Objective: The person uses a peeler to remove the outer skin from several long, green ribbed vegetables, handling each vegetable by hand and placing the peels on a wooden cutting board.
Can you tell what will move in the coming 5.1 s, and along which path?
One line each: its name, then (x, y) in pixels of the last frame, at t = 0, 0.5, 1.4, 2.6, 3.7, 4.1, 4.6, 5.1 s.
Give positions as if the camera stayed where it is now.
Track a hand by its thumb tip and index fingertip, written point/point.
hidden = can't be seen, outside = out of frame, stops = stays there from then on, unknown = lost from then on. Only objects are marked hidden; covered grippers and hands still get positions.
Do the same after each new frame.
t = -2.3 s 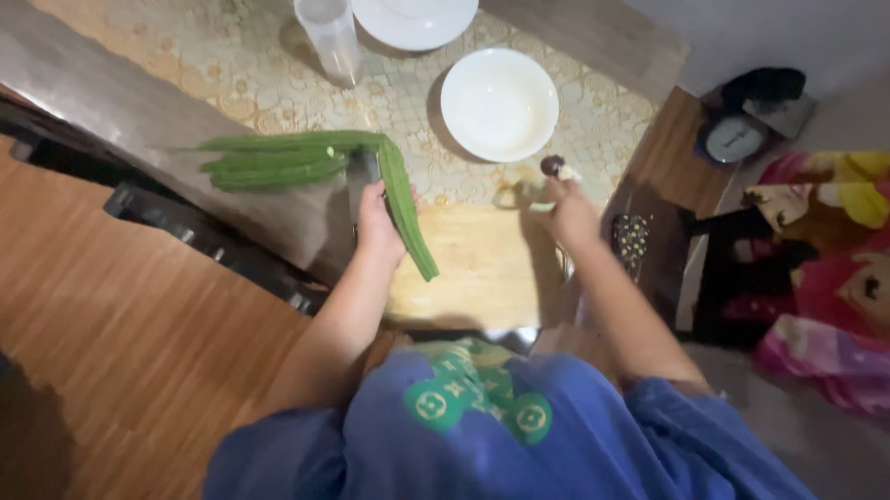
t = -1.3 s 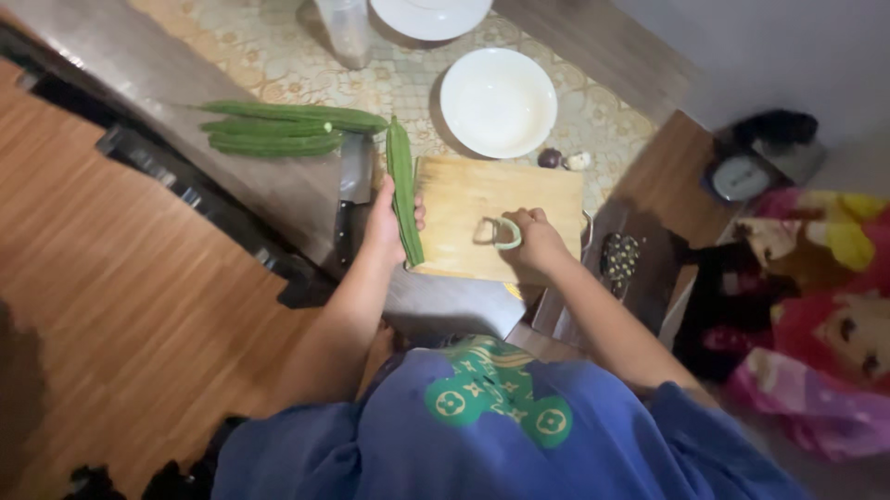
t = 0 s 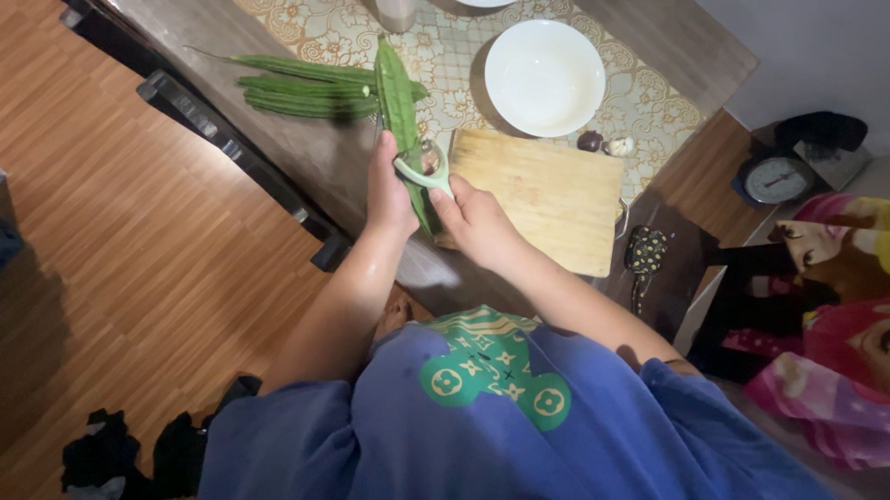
long green ridged gourd: (402, 128) (376, 106) (358, 103) (411, 116) (380, 88) (360, 78) (378, 95) (409, 111)
pale green Y-shaped peeler: (428, 172) (421, 194) (443, 202) (427, 149) (421, 180) (418, 190) (425, 152) (424, 113)
left hand: (381, 136)/(408, 128) (358, 112)/(387, 127) (330, 92)/(368, 100) (392, 117)/(407, 114) (357, 87)/(391, 95) (333, 67)/(357, 63) (354, 81)/(384, 86) (390, 105)/(403, 96)
right hand: (435, 193)/(436, 193) (430, 215)/(435, 218) (457, 204)/(456, 230) (434, 167)/(437, 171) (429, 200)/(435, 206) (429, 210)/(433, 217) (438, 160)/(435, 189) (431, 137)/(433, 145)

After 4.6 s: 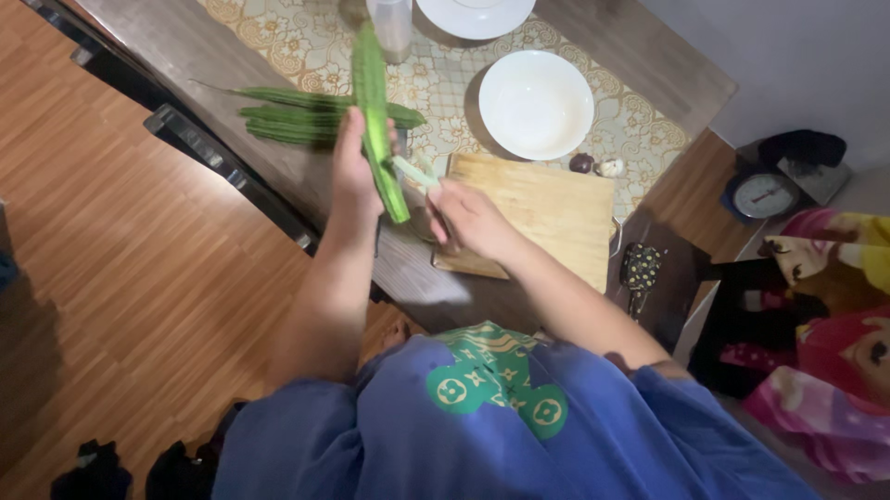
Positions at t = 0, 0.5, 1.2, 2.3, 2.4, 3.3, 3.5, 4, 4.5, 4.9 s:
long green ridged gourd: (375, 125) (406, 139) (385, 126) (370, 123) (385, 125) (368, 115) (340, 108) (380, 130) (397, 133) (391, 127)
pale green Y-shaped peeler: (421, 179) (420, 142) (412, 190) (408, 163) (402, 136) (404, 188) (407, 211) (409, 137) (409, 131) (408, 150)
left hand: (352, 113)/(382, 117) (387, 134)/(400, 125) (361, 117)/(383, 114) (344, 111)/(363, 103) (359, 118)/(374, 107) (347, 107)/(366, 101) (313, 96)/(342, 93) (355, 120)/(386, 119) (372, 123)/(396, 119) (367, 115)/(391, 115)
right hand: (435, 186)/(432, 214) (428, 165)/(430, 171) (420, 206)/(429, 218) (425, 178)/(429, 204) (414, 159)/(421, 176) (415, 203)/(428, 215) (423, 224)/(436, 245) (422, 159)/(428, 179) (418, 153)/(425, 161) (417, 170)/(426, 181)

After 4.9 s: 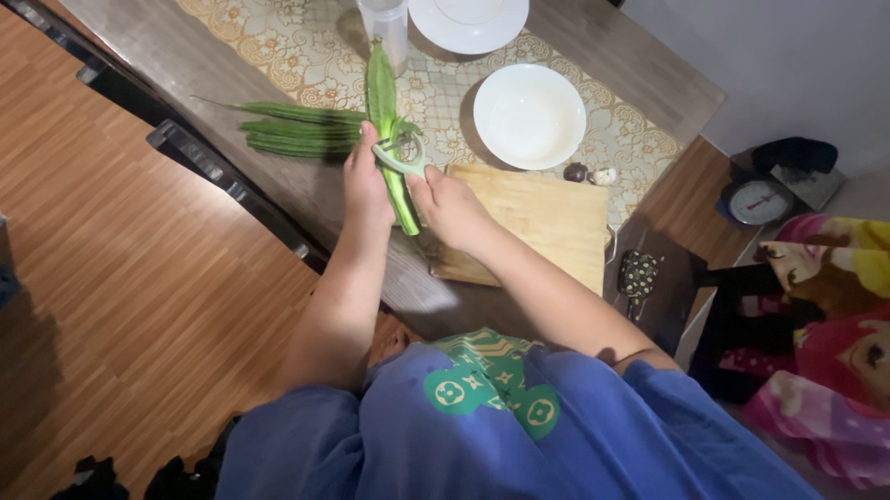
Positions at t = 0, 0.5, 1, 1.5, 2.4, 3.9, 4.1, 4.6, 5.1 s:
long green ridged gourd: (387, 136) (365, 125) (345, 107) (336, 105) (375, 101) (385, 109) (395, 109) (419, 117) (409, 115)
pale green Y-shaped peeler: (403, 158) (400, 189) (400, 202) (416, 213) (391, 178) (432, 195) (415, 151) (421, 118) (408, 135)
left hand: (363, 125)/(387, 124) (339, 114)/(372, 117) (316, 101)/(348, 98) (309, 96)/(341, 98) (351, 91)/(381, 93) (364, 83)/(391, 101) (370, 82)/(401, 102) (399, 87)/(427, 101) (389, 84)/(414, 96)
right hand: (412, 178)/(421, 189) (410, 206)/(421, 218) (410, 219)/(418, 233) (428, 218)/(433, 245) (399, 199)/(411, 217) (438, 196)/(425, 210) (419, 173)/(417, 184) (418, 139)/(423, 138) (406, 155)/(411, 155)

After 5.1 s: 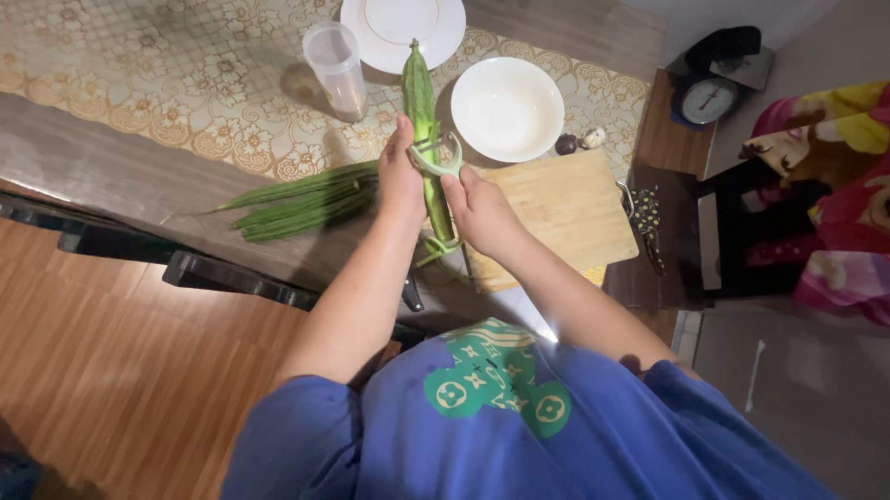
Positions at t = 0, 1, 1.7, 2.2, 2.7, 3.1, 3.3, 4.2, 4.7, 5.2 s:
long green ridged gourd: (426, 143) (378, 115) (370, 119) (409, 134) (408, 135) (395, 127) (394, 128) (358, 123) (351, 113) (380, 112)
pale green Y-shaped peeler: (441, 160) (436, 215) (460, 226) (432, 131) (425, 137) (414, 169) (415, 175) (415, 222) (436, 235) (413, 195)
left hand: (400, 122)/(422, 125) (346, 102)/(386, 107) (338, 93)/(381, 85) (385, 108)/(415, 118) (384, 112)/(410, 115) (372, 107)/(399, 112) (370, 106)/(395, 111) (320, 105)/(363, 109) (332, 100)/(357, 100) (364, 105)/(364, 80)
right hand: (448, 178)/(448, 177) (444, 230)/(443, 233) (469, 218)/(464, 246) (443, 149)/(443, 161) (433, 155)/(442, 168) (426, 184)/(435, 194) (425, 194)/(437, 208) (425, 239)/(437, 245) (446, 231)/(451, 262) (422, 215)/(436, 228)

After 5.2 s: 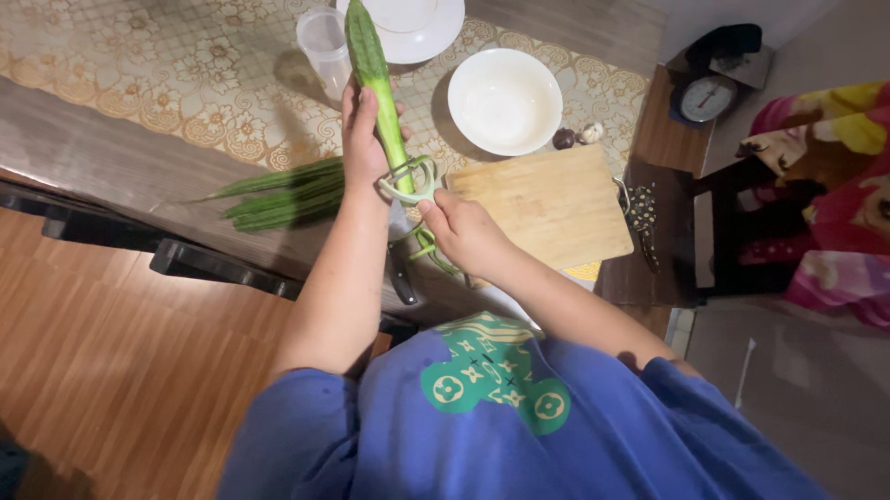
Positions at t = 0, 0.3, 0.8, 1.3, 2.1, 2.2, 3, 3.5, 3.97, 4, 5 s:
long green ridged gourd: (381, 100) (367, 96) (374, 101) (389, 109) (376, 115) (381, 115) (399, 129) (384, 123) (371, 119) (370, 119) (352, 112)
pale green Y-shaped peeler: (413, 185) (412, 207) (416, 176) (407, 151) (443, 195) (424, 164) (413, 130) (405, 162) (403, 191) (403, 193) (437, 213)
left hand: (365, 92)/(365, 67) (353, 87)/(356, 65) (352, 86)/(369, 71) (373, 94)/(374, 69) (350, 88)/(375, 85) (355, 90)/(384, 94) (373, 98)/(395, 103) (361, 94)/(385, 96) (341, 90)/(373, 93) (340, 89)/(372, 93) (320, 87)/(356, 88)
right hand: (421, 205)/(435, 219) (423, 226)/(437, 238) (431, 195)/(435, 221) (417, 169)/(430, 186) (454, 188)/(443, 221) (442, 172)/(434, 203) (423, 150)/(427, 159) (417, 178)/(424, 194) (416, 207)/(422, 217) (416, 210)/(423, 220) (447, 209)/(441, 240)

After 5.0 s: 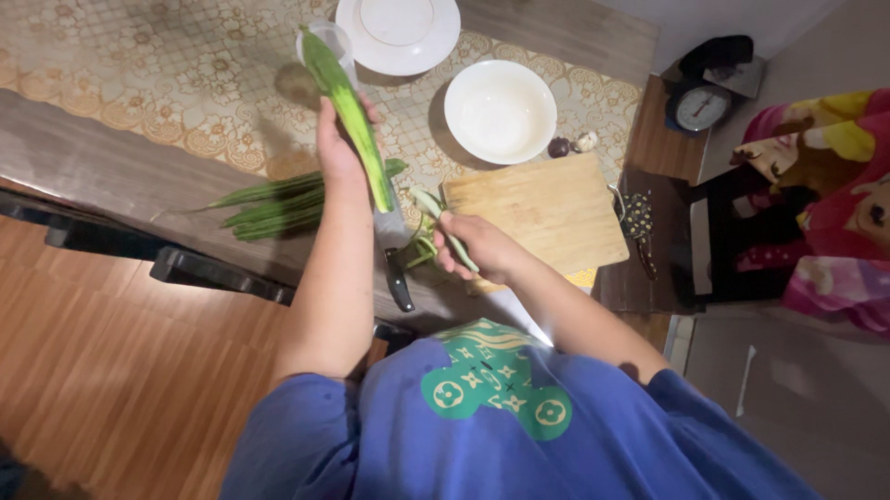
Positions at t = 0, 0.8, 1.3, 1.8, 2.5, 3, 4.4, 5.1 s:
long green ridged gourd: (352, 118) (378, 110) (376, 114) (367, 108) (349, 112) (382, 126) (372, 124) (362, 123)
pale green Y-shaped peeler: (437, 217) (408, 188) (412, 178) (409, 197) (431, 227) (409, 137) (397, 170) (403, 197)
left hand: (321, 94)/(355, 94) (354, 93)/(376, 89) (353, 96)/(368, 83) (343, 98)/(351, 77) (313, 94)/(350, 90) (355, 103)/(379, 96) (345, 101)/(371, 101) (329, 99)/(359, 100)
right hand: (447, 213)/(440, 243) (422, 203)/(435, 225) (425, 196)/(432, 216) (421, 213)/(433, 232) (435, 227)/(436, 256) (424, 155)/(429, 180) (408, 189)/(418, 198) (413, 218)/(415, 222)

